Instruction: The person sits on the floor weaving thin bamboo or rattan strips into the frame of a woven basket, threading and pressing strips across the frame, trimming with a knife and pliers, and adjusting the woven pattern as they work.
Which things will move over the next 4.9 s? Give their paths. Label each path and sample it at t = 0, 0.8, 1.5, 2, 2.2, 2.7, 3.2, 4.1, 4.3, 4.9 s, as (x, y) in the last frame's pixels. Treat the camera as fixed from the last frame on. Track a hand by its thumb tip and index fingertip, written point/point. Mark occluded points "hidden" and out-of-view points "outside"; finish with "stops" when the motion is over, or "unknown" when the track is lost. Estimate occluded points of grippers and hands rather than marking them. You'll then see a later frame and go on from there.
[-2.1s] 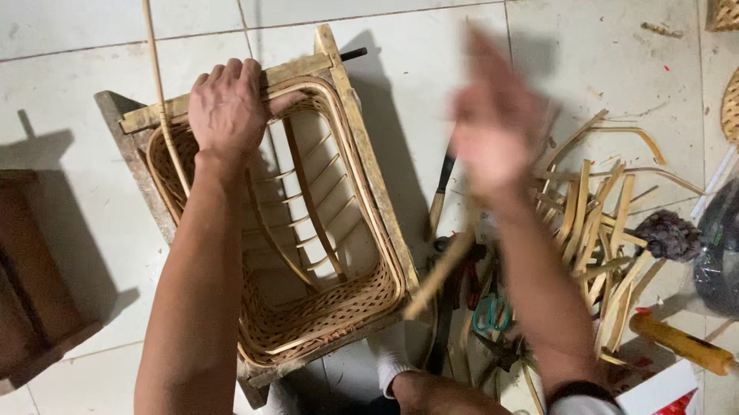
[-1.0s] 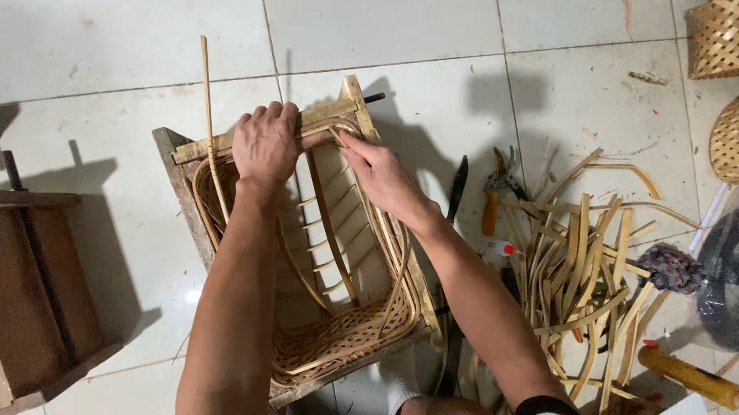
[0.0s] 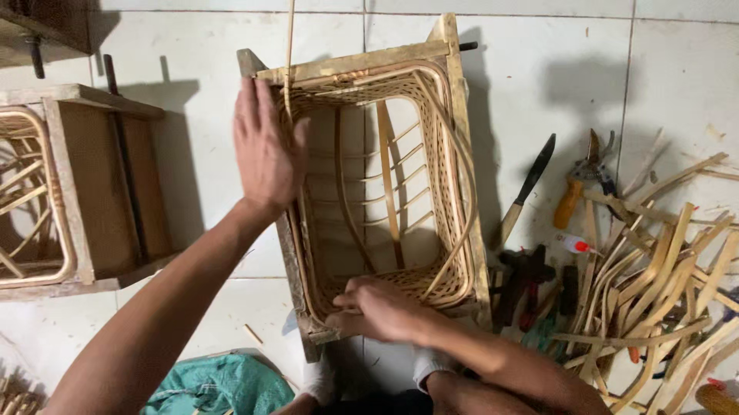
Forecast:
long rattan rim strip: (304, 236) (306, 236) (302, 229) (304, 225) (303, 219) (307, 214) (308, 218) (302, 227) (305, 221) (296, 228)
left hand: (303, 123)/(254, 75) (282, 149)/(267, 90) (286, 159)/(264, 99) (301, 138)/(242, 99) (299, 127)/(240, 102) (291, 123)/(260, 97) (289, 123)/(256, 90) (287, 133)/(253, 100) (286, 131)/(251, 100) (303, 113)/(281, 68)
right hand: (350, 310)/(347, 310) (335, 338)/(337, 315) (366, 154)/(327, 122) (324, 91)/(318, 79) (324, 96)/(326, 86) (312, 201)/(338, 203) (322, 270)/(322, 272) (394, 95)/(393, 59) (394, 84)/(390, 75) (391, 72)/(389, 82)

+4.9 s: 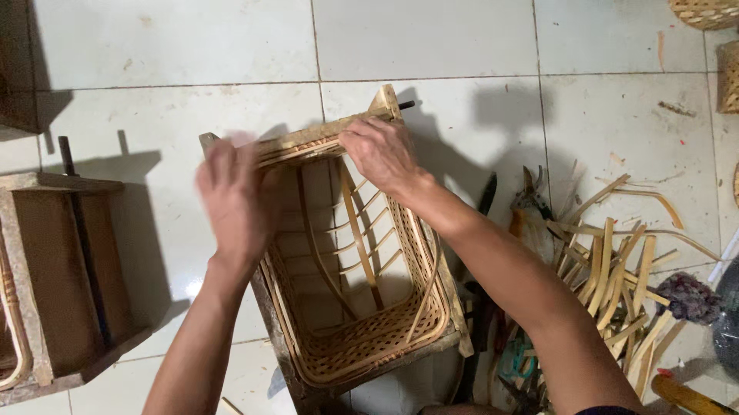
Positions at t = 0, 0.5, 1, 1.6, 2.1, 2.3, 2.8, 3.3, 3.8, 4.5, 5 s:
orange and black pruning shears: (530, 201) (530, 201) (523, 208) (517, 214) (630, 184) (681, 196) (368, 215) (354, 219) (347, 206) (344, 206) (518, 133)
long rattan rim strip: (271, 282) (264, 282) (265, 281) (257, 283) (259, 285) (261, 284) (268, 282) stops
woven basket in wooden frame: (343, 254) (339, 258) (334, 255) (321, 253) (332, 252) (329, 250) (337, 253) stops
left hand: (271, 175)/(249, 138) (292, 168)/(304, 143) (274, 177)/(291, 149) (270, 176)/(284, 150) (267, 167)/(295, 148) (284, 160)/(294, 153) (296, 162)/(307, 140) (288, 178)/(305, 144) (293, 179)/(310, 146) (295, 180)/(308, 151) (282, 172)/(316, 148)
right hand: (348, 132)/(347, 140) (345, 138)/(342, 142) (503, 173)/(514, 147) (500, 228)/(540, 214) (608, 185)/(623, 171) (665, 213)/(642, 182) (361, 245)/(358, 244) (349, 238)/(362, 247) (340, 225)/(353, 231) (332, 219)/(345, 225) (488, 152)/(507, 132)

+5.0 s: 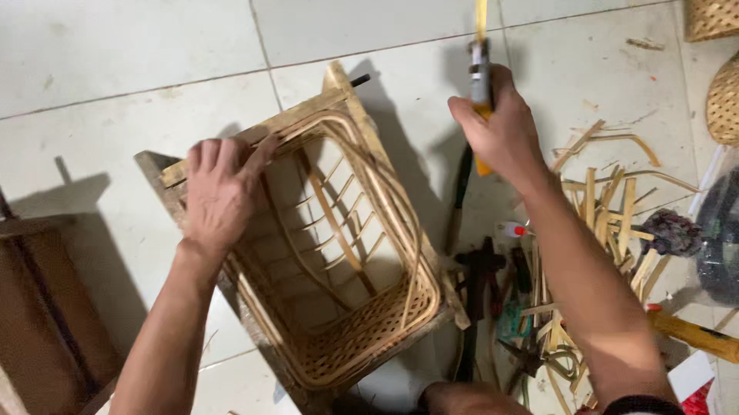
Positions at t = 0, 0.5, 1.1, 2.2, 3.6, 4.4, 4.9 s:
orange and black pruning shears: (480, 86) (479, 120) stops
left hand: (240, 167)/(271, 136) (265, 152)/(272, 141) (264, 148)/(269, 135) (263, 157)/(269, 138) (279, 186)/(278, 173) (287, 172)/(281, 166) (284, 168)/(280, 160)
right hand: (453, 111)/(469, 87) (454, 136)/(489, 96) (343, 150)/(334, 123) (300, 154)/(294, 166) (295, 155)/(294, 153) (328, 149)/(353, 101) (349, 161)/(357, 123)

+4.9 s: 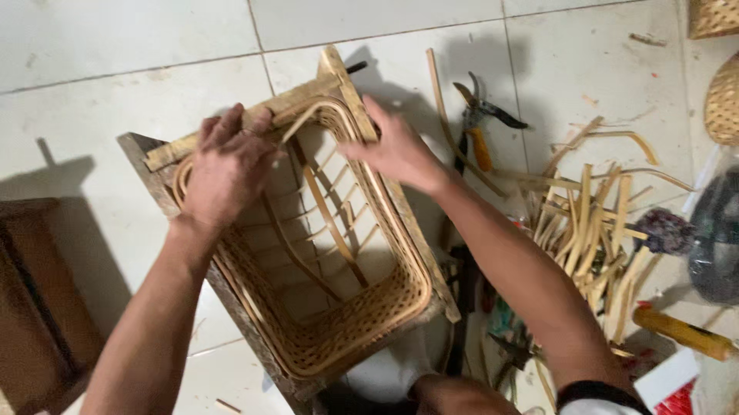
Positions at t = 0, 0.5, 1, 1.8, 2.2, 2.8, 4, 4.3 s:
dark-handled hammer: (467, 309) (467, 309) (467, 309) (467, 309) (467, 309) (478, 286) (462, 289) (373, 321)
woven basket in wooden frame: (303, 236) (297, 236) (298, 232) (306, 232) (287, 233) (292, 232) (296, 233) (307, 226)
left hand: (276, 156)/(271, 148) (270, 159)/(263, 139) (278, 152)/(271, 124) (275, 153)/(274, 142) (259, 160)/(251, 142) (268, 159)/(258, 155) (263, 155)/(260, 127) (274, 147)/(269, 123)
right hand: (343, 151)/(352, 111) (430, 279)/(436, 287) (432, 292)/(439, 298) (316, 377)/(320, 364) (477, 262)/(474, 251) (464, 287)/(480, 280) (432, 297)/(430, 277) (366, 332)/(355, 315)

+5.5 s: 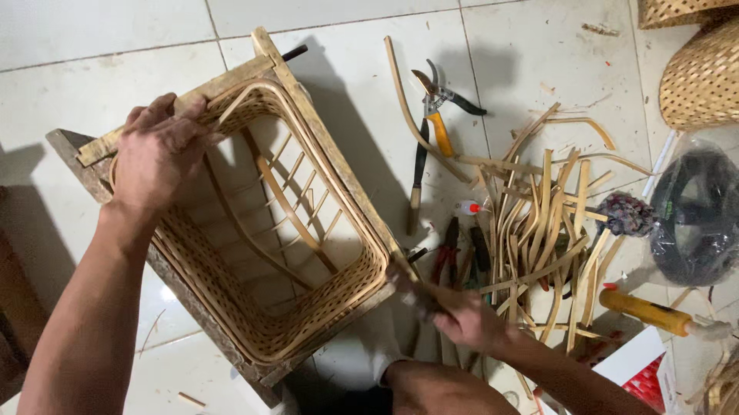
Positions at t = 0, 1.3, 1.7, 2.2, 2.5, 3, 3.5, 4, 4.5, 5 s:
dark-handled hammer: (445, 311) (369, 122) (366, 130) stops
long rattan rim strip: (182, 263) (221, 276) (230, 269) (246, 277) (238, 280) (215, 277) (198, 287) (201, 275) (199, 270) (203, 275)
woven basket in wooden frame: (252, 219) (284, 224) (292, 220) (300, 224) (290, 226) (284, 231) (276, 252) (268, 238) (267, 233) (272, 232)
left hand: (211, 137)/(207, 128) (222, 148)/(224, 141) (228, 151)/(236, 127) (247, 150)/(248, 131) (243, 156)/(243, 127) (228, 159)/(229, 144) (207, 168)/(213, 154) (208, 159)/(211, 154) (213, 148)/(197, 125) (214, 156)/(202, 130)
right hand: (429, 313)/(418, 293) (357, 110)/(362, 102) (266, 224)/(262, 223) (180, 175)/(214, 149) (157, 172)/(188, 160) (210, 272)/(224, 261) (194, 284)/(211, 265) (187, 283)/(185, 287) (309, 165)/(289, 166) (323, 179)/(299, 173)

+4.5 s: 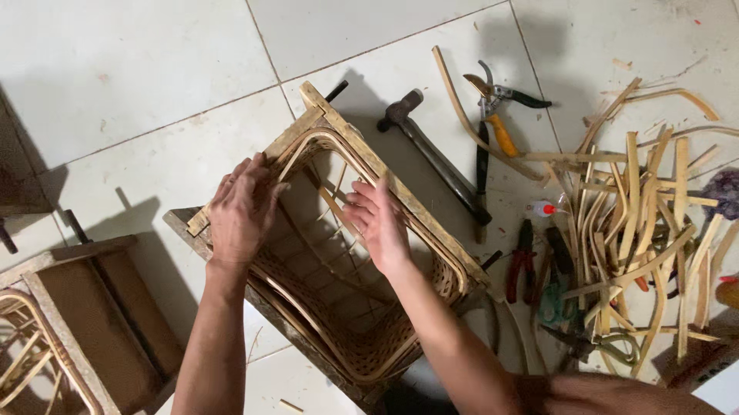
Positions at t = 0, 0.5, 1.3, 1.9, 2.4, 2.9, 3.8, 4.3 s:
orange and black pruning shears: (493, 99) (493, 99) (493, 99) (493, 99) (495, 94) (511, 110) (488, 96) (488, 96)
short curved rattan strip: (465, 124) (465, 124) (465, 124) (465, 124) (468, 117) (506, 148) (393, 212) (389, 208)
long rattan rim strip: (283, 294) (287, 300) (290, 301) (293, 300) (282, 307) (284, 304) (290, 307) (288, 300)
left hand: (282, 181)/(267, 162) (284, 188)/(271, 166) (277, 173)/(270, 156) (275, 184)/(271, 159) (269, 182)/(260, 171) (259, 182)/(253, 172) (270, 175)/(262, 161) (275, 174)/(268, 152)
right hand: (370, 185)/(350, 186) (385, 196)/(360, 192) (322, 198)/(323, 178) (305, 134)/(276, 97) (434, 72)/(450, 58) (468, 16)/(457, 50) (323, 168)/(307, 153) (321, 185)/(307, 173)

